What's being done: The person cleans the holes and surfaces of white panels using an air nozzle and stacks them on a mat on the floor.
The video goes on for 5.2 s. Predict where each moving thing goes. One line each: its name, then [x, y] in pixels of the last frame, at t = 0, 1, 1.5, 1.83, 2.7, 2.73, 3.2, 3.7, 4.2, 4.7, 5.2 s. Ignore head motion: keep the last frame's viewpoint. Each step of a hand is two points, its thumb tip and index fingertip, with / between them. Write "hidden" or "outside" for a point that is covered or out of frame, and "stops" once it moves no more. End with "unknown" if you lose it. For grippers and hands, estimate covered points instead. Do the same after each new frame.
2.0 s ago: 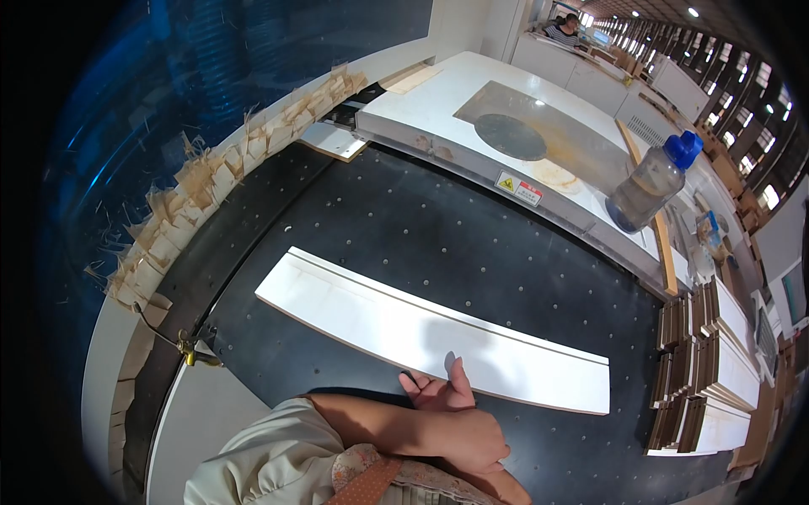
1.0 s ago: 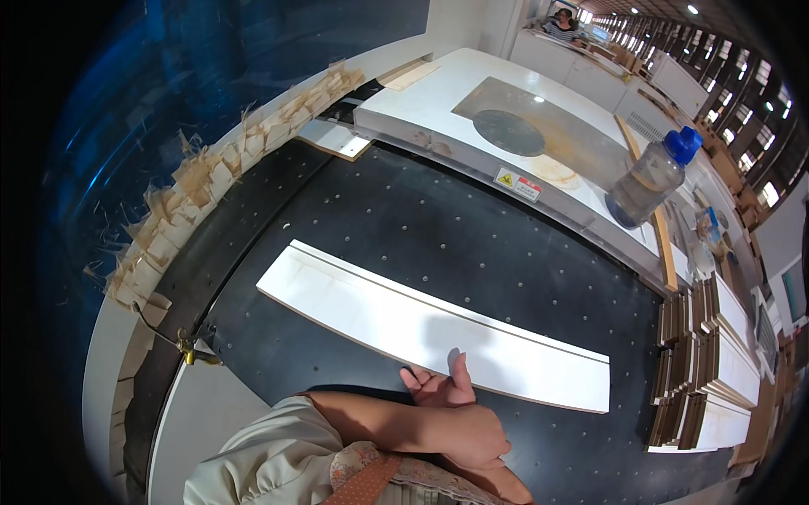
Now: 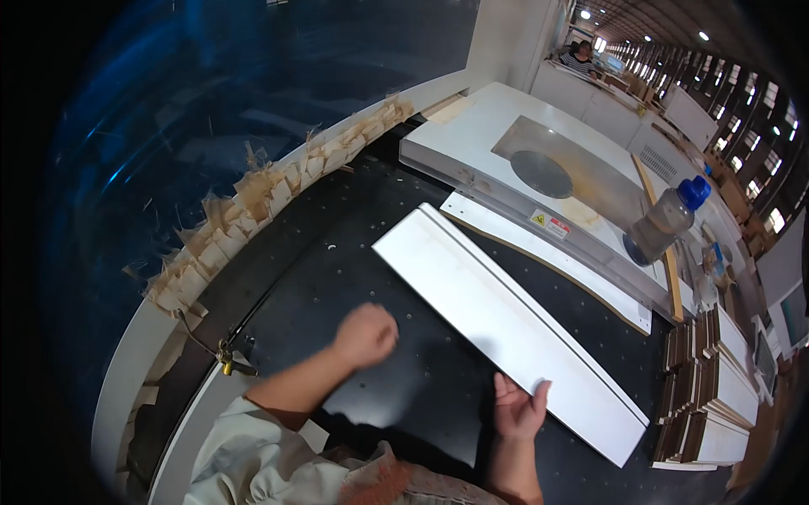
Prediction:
plain white grooved panel: [521, 331] [597, 348] [602, 373] [626, 382] [660, 429] [662, 431] [659, 453] [645, 425] [594, 370] [473, 247] [472, 241]
white contoured panel with drilled holes: [556, 256] [556, 256] [551, 259] [549, 255] [563, 309] [563, 309] [563, 309] [524, 296] [482, 392] [476, 396] [471, 398]
thin wooden offcut strip: hidden [372, 200] hidden hidden [619, 422] [619, 422] [531, 411] [517, 329] hidden hidden hidden
left hand: [392, 335]/[393, 335] [428, 251]/[415, 212] [476, 234]/[465, 209] [473, 238]/[465, 213] [543, 396]/[566, 367] [554, 412]/[582, 387] [572, 430]/[570, 425] [530, 295]/[512, 270] [490, 417]/[493, 357] unknown
right hand: [552, 380]/[535, 360] [606, 429]/[600, 416] [587, 446]/[599, 442] [601, 459]/[611, 456] [641, 499]/[641, 479] [645, 501]/[646, 481] outside/[647, 504] outside/[648, 487] [604, 408]/[596, 395] [488, 252]/[474, 254] [449, 462]/[449, 445]

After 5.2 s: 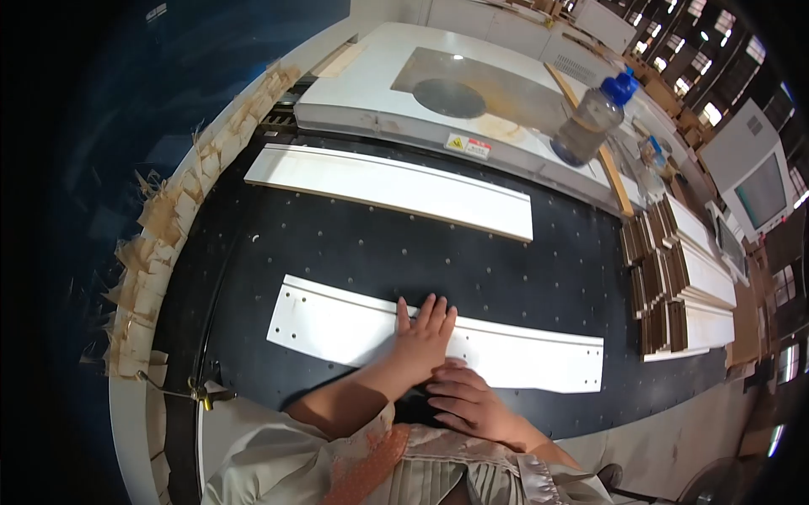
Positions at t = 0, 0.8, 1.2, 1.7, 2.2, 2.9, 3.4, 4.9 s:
plain white grooved panel: [389, 184] [401, 168] [395, 157] [400, 158] [402, 161] [282, 164] stops
white contoured panel with drilled holes: [440, 343] [457, 332] stops
thin wooden offcut strip: hidden hidden hidden hidden hidden [446, 358] [447, 383] hidden
left hand: [458, 351]/[451, 310] [424, 182]/[389, 183] [406, 155]/[373, 155] [411, 162]/[375, 159] [403, 163]/[372, 160] [376, 378]/[381, 353] [354, 376]/[352, 358] [427, 368]/[466, 331]
right hand: [440, 417]/[433, 400] [442, 373]/[427, 350] [438, 381]/[430, 358] [441, 384]/[434, 358] [438, 380]/[430, 358] [448, 386]/[441, 363] [472, 406]/[471, 388] [592, 440]/[599, 436]

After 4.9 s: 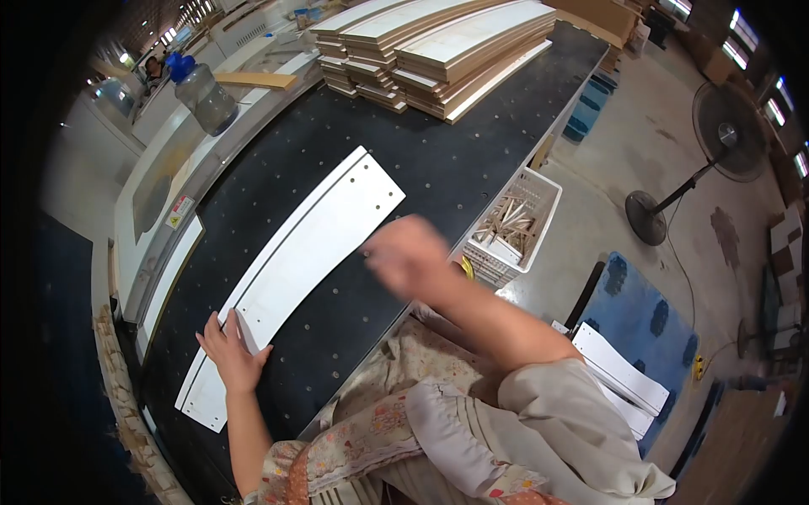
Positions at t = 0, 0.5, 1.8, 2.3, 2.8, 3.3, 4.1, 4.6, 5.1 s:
white contoured panel with drilled holes: [278, 280] [278, 311] [247, 272] stops
brass air nozzle with coiled hose: [236, 503] [236, 503] [249, 412] [216, 428] [211, 442] [211, 444] [208, 451] [227, 452] [228, 455]
left hand: [266, 353]/[231, 312] [274, 370]/[241, 345] [267, 421]/[259, 421] [235, 432]/[231, 437] [228, 444]/[227, 451] [227, 447]/[227, 454] [223, 451]/[223, 459] [245, 455]/[243, 460] [243, 457]/[242, 461]
right hand: [386, 260]/[384, 250] [264, 319]/[247, 305] [239, 289]/[219, 265] [240, 289]/[216, 264] stops

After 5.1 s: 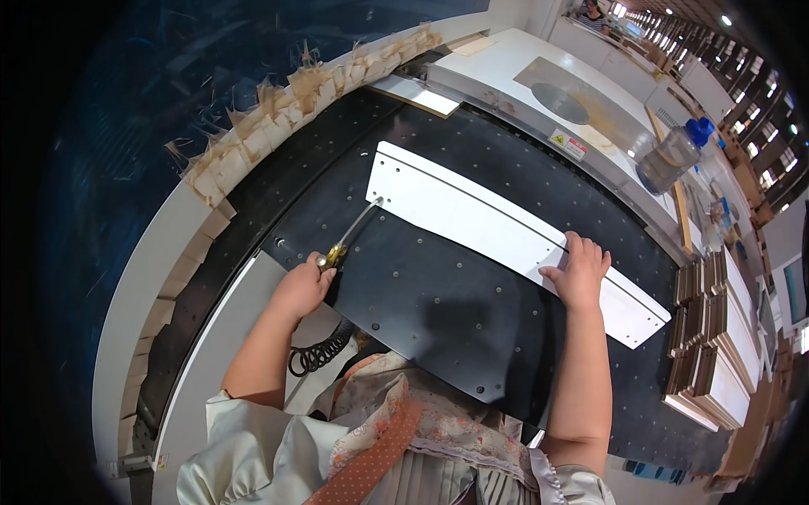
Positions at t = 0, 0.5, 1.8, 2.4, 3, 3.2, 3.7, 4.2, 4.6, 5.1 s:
white contoured panel with drilled holes: [531, 243] [531, 243] [527, 262] [703, 249] [597, 308] stops
brass air nozzle with coiled hose: [334, 255] [327, 248] [428, 326] [447, 324] [441, 323] [447, 327] [387, 282] [405, 280] [401, 278] [392, 270]
left hand: [332, 269]/[318, 260] [327, 264]/[311, 253] [424, 345]/[415, 329] [440, 342]/[434, 323] [430, 338]/[418, 326] [436, 340]/[424, 329] [380, 299]/[367, 289] [398, 296]/[383, 289] [393, 293]/[380, 283] [386, 286]/[372, 277]

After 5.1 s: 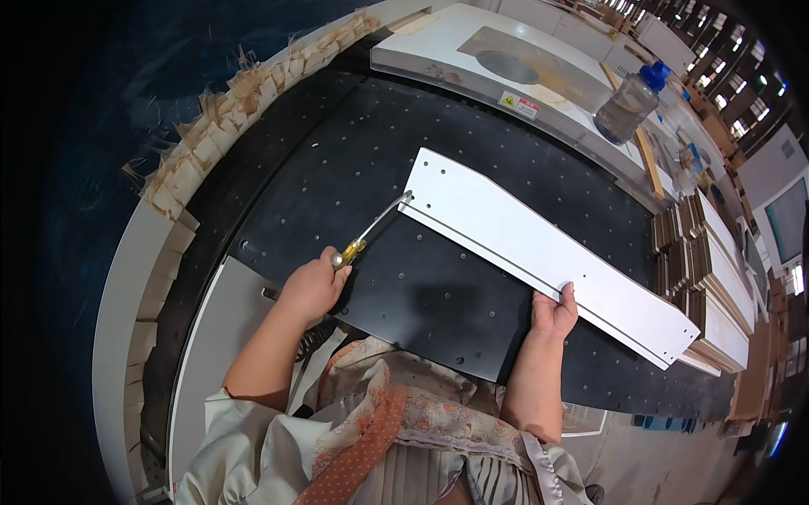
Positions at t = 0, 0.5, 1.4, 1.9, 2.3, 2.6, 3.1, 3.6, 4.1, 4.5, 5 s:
white contoured panel with drilled holes: [565, 265] [565, 266] [566, 264] [568, 264] [572, 267] [572, 267] [569, 267] [571, 266] [563, 271] [581, 279] [627, 269]
brass air nozzle with coiled hose: [350, 251] [371, 232] [357, 234] [363, 248] [367, 234] [367, 225] [369, 227] [321, 239] [316, 245] [271, 244] [325, 281]
left hand: [347, 268]/[333, 262] [365, 249]/[350, 244] [352, 252]/[337, 241] [357, 264]/[345, 259] [359, 250]/[344, 246] [360, 241]/[344, 238] [360, 245]/[345, 241] [318, 253]/[309, 249] [315, 259]/[312, 263] [274, 258]/[267, 262] [317, 296]/[303, 285]
right hand: [567, 283]/[570, 270] [568, 284]/[571, 268] [569, 283]/[572, 269] [571, 283]/[574, 270] [572, 286]/[576, 272] [572, 285]/[577, 271] [573, 285]/[578, 271] [579, 288]/[577, 274] [574, 298]/[570, 276] [593, 303]/[597, 273] [633, 282]/[637, 266]

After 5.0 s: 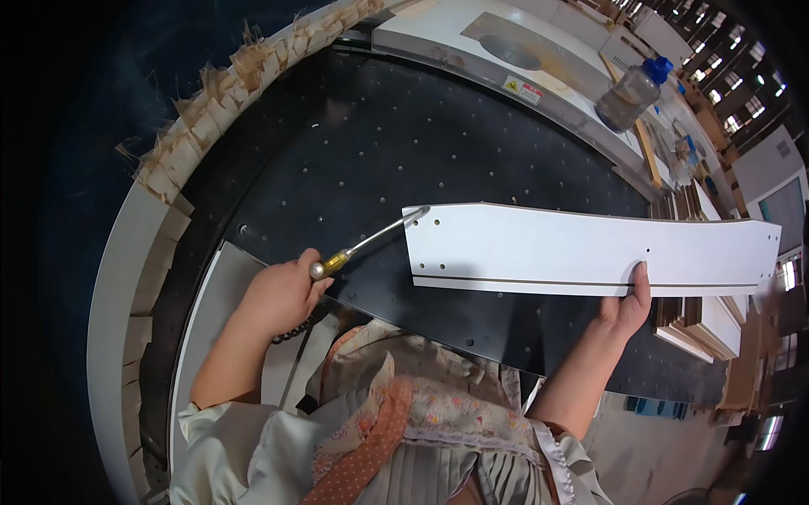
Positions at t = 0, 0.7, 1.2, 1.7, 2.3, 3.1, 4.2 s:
white contoured panel with drilled holes: [632, 252] [645, 252] [663, 238] [682, 248] [709, 271] [699, 224] [702, 233]
brass air nozzle with coiled hose: [334, 263] [346, 256] [309, 236] [341, 297] [221, 208] [231, 244] [236, 248]
left hand: [327, 279]/[311, 268] [337, 277]/[319, 264] [313, 261]/[297, 251] [337, 317]/[328, 296] [235, 220]/[233, 210] [237, 251]/[229, 234] [343, 317]/[335, 288]
right hand: [639, 265]/[641, 250] [654, 267]/[662, 247] [673, 250]/[679, 235] [688, 267]/[689, 251] [719, 292]/[717, 278] [718, 232]/[732, 223] [615, 279]/[626, 272]

